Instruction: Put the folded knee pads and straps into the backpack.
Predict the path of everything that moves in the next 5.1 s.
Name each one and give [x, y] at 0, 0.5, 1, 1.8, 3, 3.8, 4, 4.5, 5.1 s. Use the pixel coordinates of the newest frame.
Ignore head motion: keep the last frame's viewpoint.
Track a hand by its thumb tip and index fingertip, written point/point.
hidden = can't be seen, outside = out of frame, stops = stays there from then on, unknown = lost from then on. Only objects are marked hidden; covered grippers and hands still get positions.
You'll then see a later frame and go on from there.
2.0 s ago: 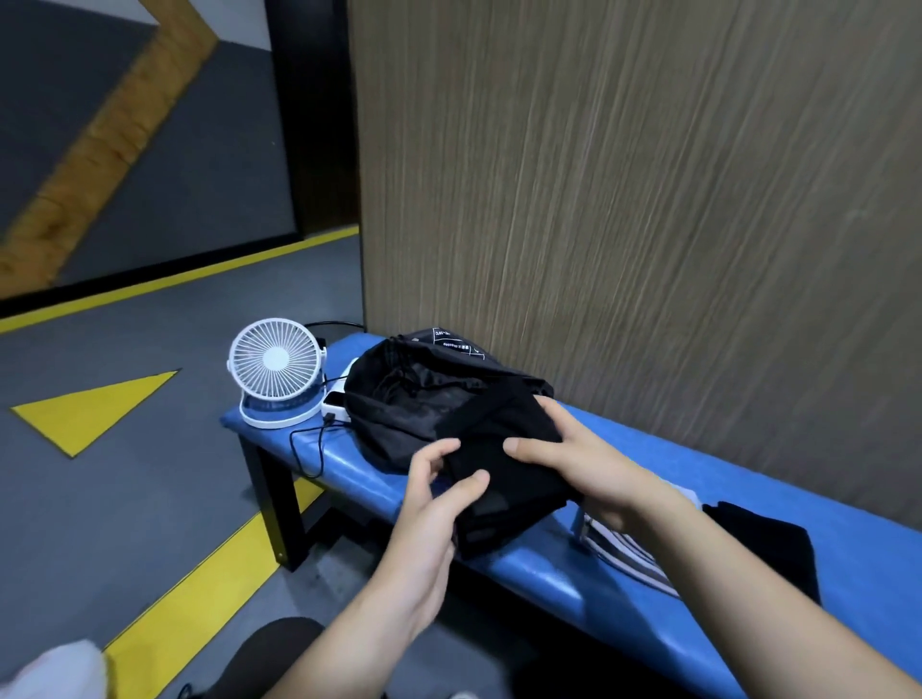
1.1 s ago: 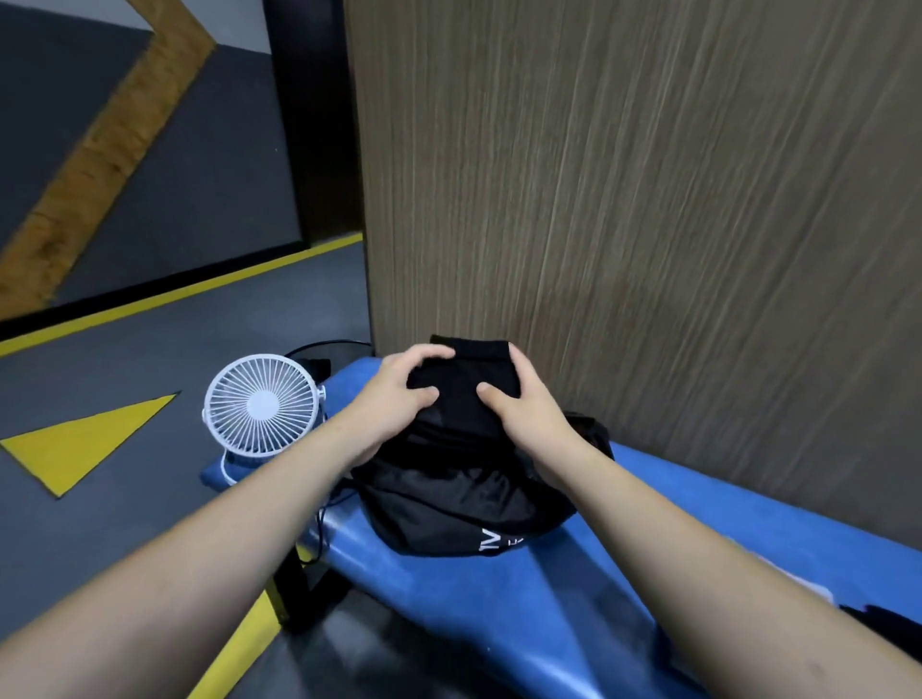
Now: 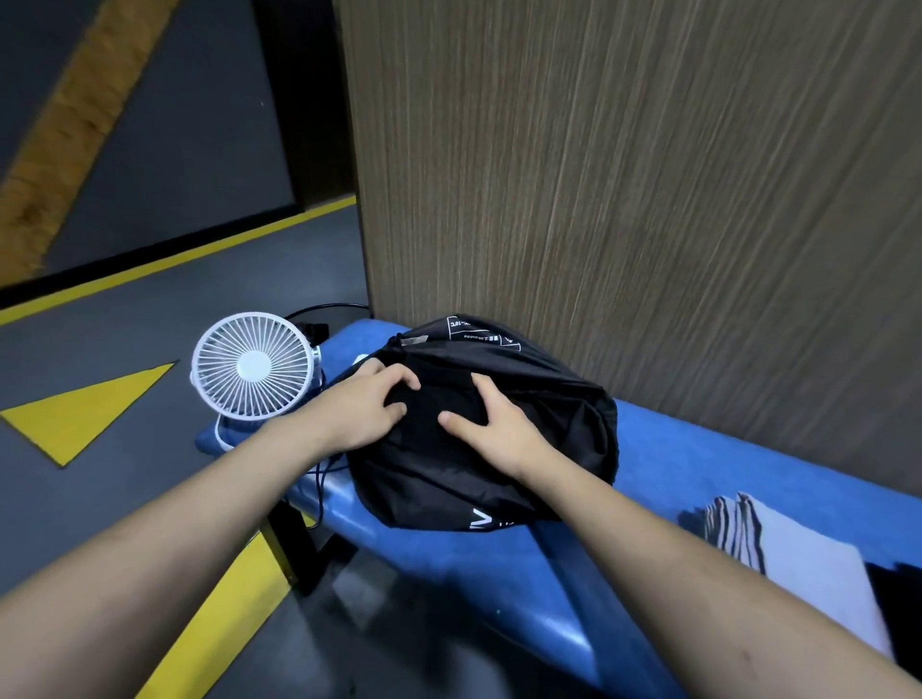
folded black knee pads: [436, 404] [436, 402] [439, 416] [445, 456] [414, 466] [415, 431] stops
folded light gray knee pads: [800, 565] [800, 565] [800, 565] [800, 565] [800, 565] [800, 565] [800, 565] [800, 565] [777, 619]
left hand: [404, 405]/[417, 385] [424, 409]/[443, 359] [421, 438]/[434, 384] [504, 426]/[505, 415] [481, 452]/[480, 443] [504, 450]/[498, 434] [542, 450]/[536, 429] [803, 573]/[763, 503] [750, 602]/[760, 534]
right hand: [435, 418]/[454, 376] [438, 421]/[457, 353] [422, 446]/[463, 377] [458, 445]/[462, 409] [490, 472]/[491, 420] [506, 470]/[504, 417] [556, 471]/[544, 428] [826, 590]/[806, 499] [766, 647]/[749, 511]

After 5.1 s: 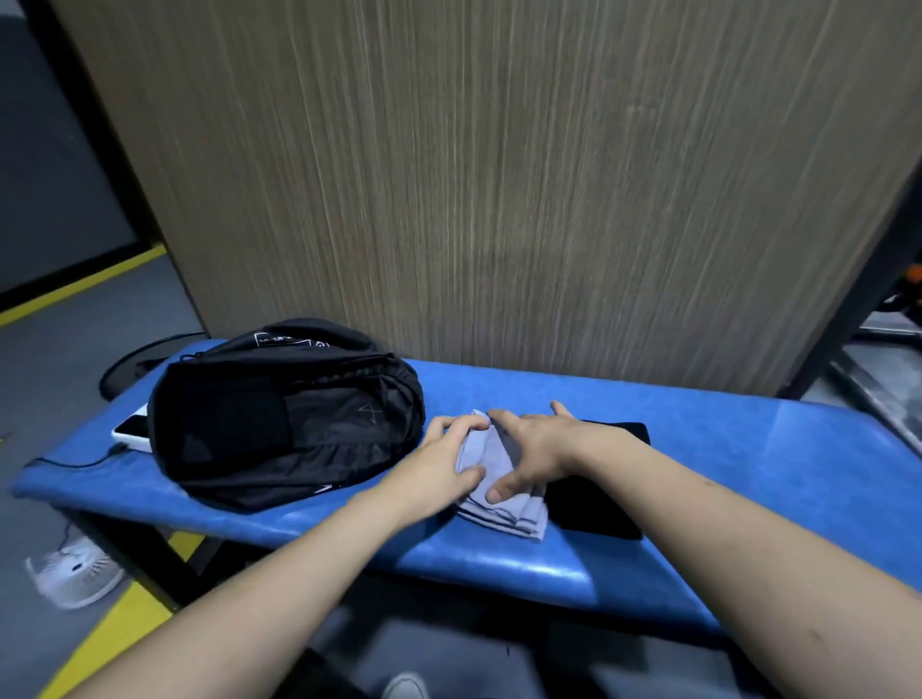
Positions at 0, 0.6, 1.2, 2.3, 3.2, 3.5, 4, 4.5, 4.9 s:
folded light gray knee pads: [500, 476] [445, 505] [418, 493] [327, 389] [333, 397] [342, 396] [340, 418] stops
left hand: [481, 470]/[488, 424] [409, 510]/[373, 482] [405, 527]/[370, 458] [306, 393]/[299, 353] [338, 417]/[336, 401] [349, 408]/[335, 409] [338, 407]/[337, 376] [342, 408]/[335, 370] [323, 403]/[324, 396]
right hand: [485, 493]/[490, 412] [446, 504]/[482, 428] [425, 501]/[457, 413] [335, 391]/[340, 355] [365, 392]/[363, 381] [359, 401]/[364, 389] [327, 387]/[352, 351] [343, 397]/[344, 363] [342, 395]/[354, 357]

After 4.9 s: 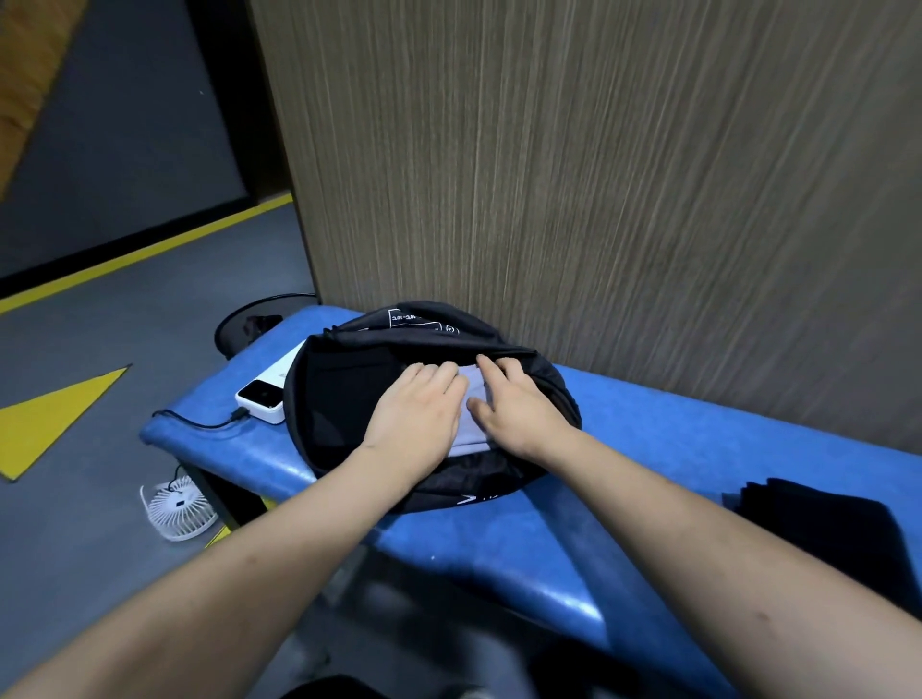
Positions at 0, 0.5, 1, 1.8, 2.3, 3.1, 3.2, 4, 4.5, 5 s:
folded light gray knee pads: [465, 415] [461, 415] [448, 423] [448, 423] [448, 423] [448, 423] [448, 423] [448, 423] [448, 423] hidden
folded black straps: [828, 538] [828, 538] [828, 538] [790, 559] [776, 561] [548, 432] [502, 406] [440, 388] [381, 390] [423, 377]
left hand: [454, 404]/[450, 394] [464, 414]/[451, 364] [544, 411]/[541, 392] [822, 531]/[783, 482] [811, 561]/[789, 508] [539, 408]/[558, 371] [487, 378]/[503, 347] [426, 383]/[432, 346] [301, 385]/[291, 359] [294, 415]/[272, 422]
right hand: [471, 396]/[483, 353] [466, 416]/[473, 374] [563, 447]/[551, 408] [848, 566]/[848, 495] [821, 597]/[821, 511] [578, 442]/[579, 385] [525, 413]/[522, 362] [456, 378]/[447, 342] [396, 396]/[388, 350] [398, 492]/[419, 455]

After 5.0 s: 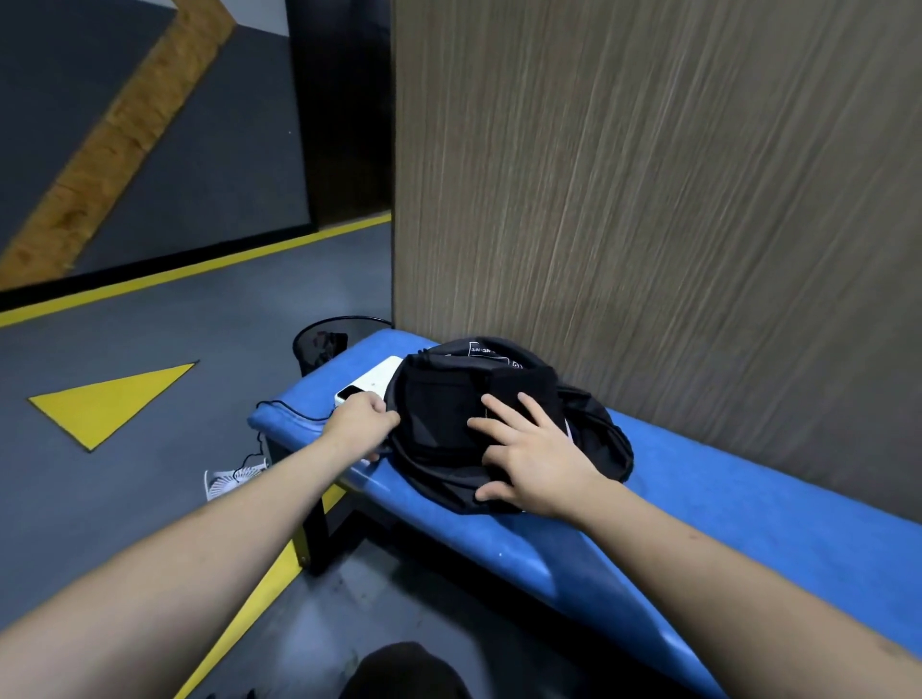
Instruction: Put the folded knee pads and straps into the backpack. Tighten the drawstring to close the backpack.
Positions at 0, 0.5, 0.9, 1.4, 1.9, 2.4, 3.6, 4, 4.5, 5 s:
black drawstring backpack: [497, 428] [488, 421] [485, 414] [491, 422] [489, 427] [508, 431] [827, 480] [832, 505] [816, 517] [792, 520]
left hand: [391, 417]/[377, 419] [382, 375]/[376, 377] [385, 335]/[379, 338] [398, 343]/[374, 340] [467, 377]/[476, 330] [461, 340]/[465, 335] outside/[909, 260] [905, 229]/[880, 275] [900, 236]/[866, 259] [913, 260]/[888, 285]
right hand: [477, 492]/[492, 465] [499, 466]/[507, 460] [504, 430]/[521, 417] [516, 455]/[548, 433] [564, 486]/[560, 485] [635, 467]/[587, 414] outside outside outside/[919, 410] [890, 539]/[852, 494]

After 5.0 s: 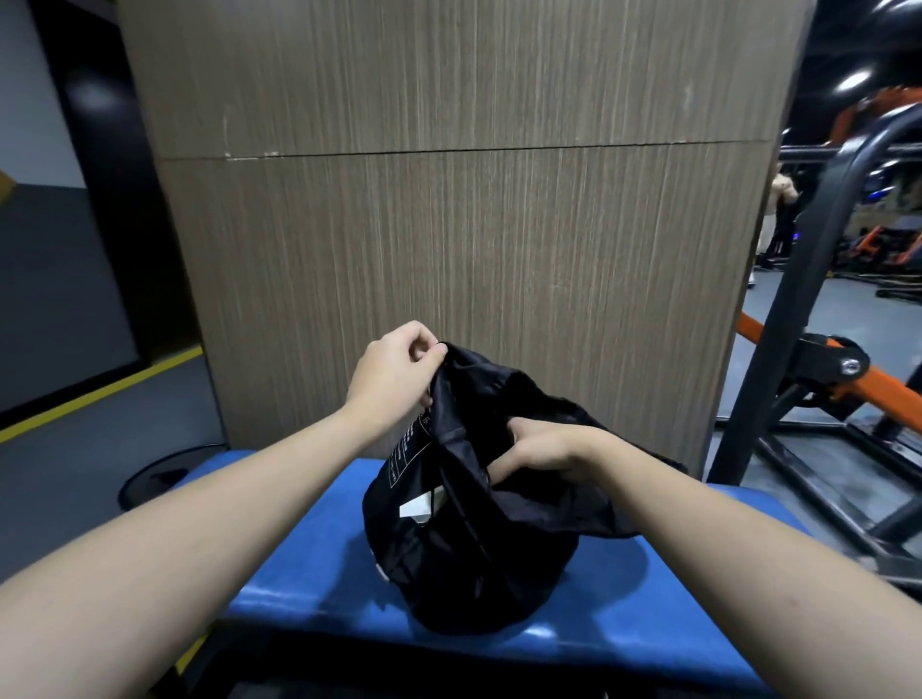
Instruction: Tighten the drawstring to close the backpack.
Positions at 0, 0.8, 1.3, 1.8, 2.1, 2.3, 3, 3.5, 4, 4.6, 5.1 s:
black drawstring backpack: [473, 497] [480, 491] [481, 500] [484, 517] [484, 516] [483, 517] [479, 510] [477, 517] [478, 513] [471, 506] [470, 511]
left hand: [440, 345]/[435, 359] [463, 350]/[451, 354] [479, 402]/[496, 343] [406, 359]/[447, 351] [358, 311]/[385, 293] [316, 317]/[342, 294] [344, 455]/[376, 448] [482, 417]/[468, 400] [423, 385]/[404, 378] [320, 414]/[303, 412] [441, 436]/[434, 417]
right hand: [486, 488]/[492, 469] [496, 376]/[520, 379] [485, 397]/[476, 368] [482, 430]/[481, 328] [488, 425]/[489, 397] [500, 419]/[497, 392] [497, 393]/[490, 389] [485, 402]/[479, 400] [476, 405]/[502, 405] [504, 406]/[524, 410] [484, 410]/[509, 417]

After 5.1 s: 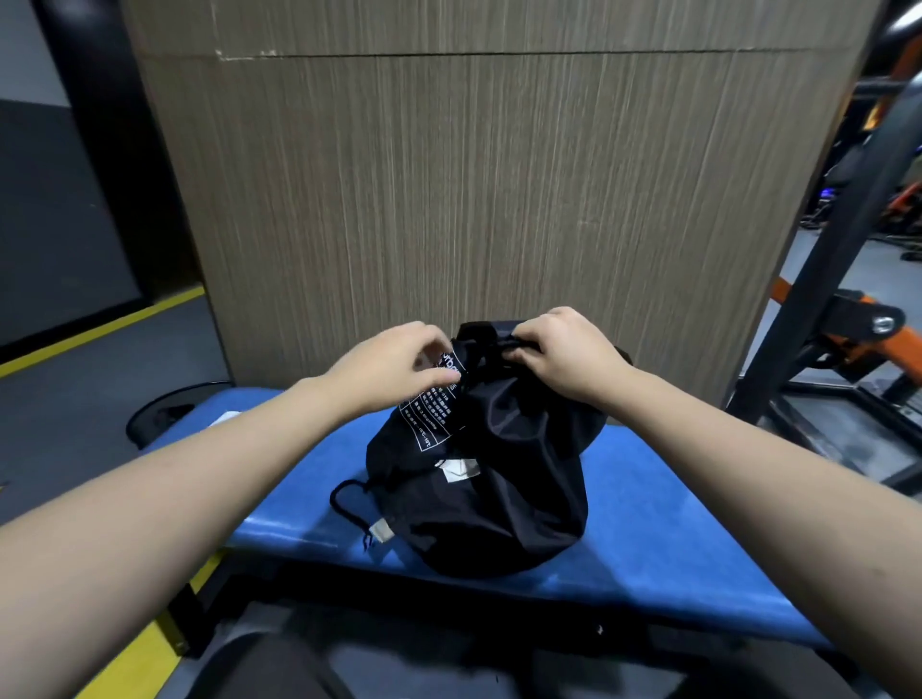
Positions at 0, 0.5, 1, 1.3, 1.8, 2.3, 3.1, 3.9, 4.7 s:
black drawstring backpack: [487, 454] [485, 460] [489, 458] [482, 460] [480, 468] [483, 466] [490, 456] [489, 490] [752, 509]
left hand: [459, 376]/[451, 355] [478, 352]/[457, 345] [363, 339]/[342, 339] [361, 366]/[331, 359] [498, 369]/[473, 367] [473, 377]/[444, 381] [494, 423]/[493, 329] [480, 487]/[479, 453] [744, 502]/[719, 453]
right hand: [506, 350]/[533, 358] [492, 357]/[521, 365] [520, 360]/[527, 365] [509, 364]/[515, 364] [493, 360]/[504, 370] [501, 383]/[505, 391] [544, 462]/[594, 357] [531, 487]/[529, 437] [784, 516]/[791, 468]

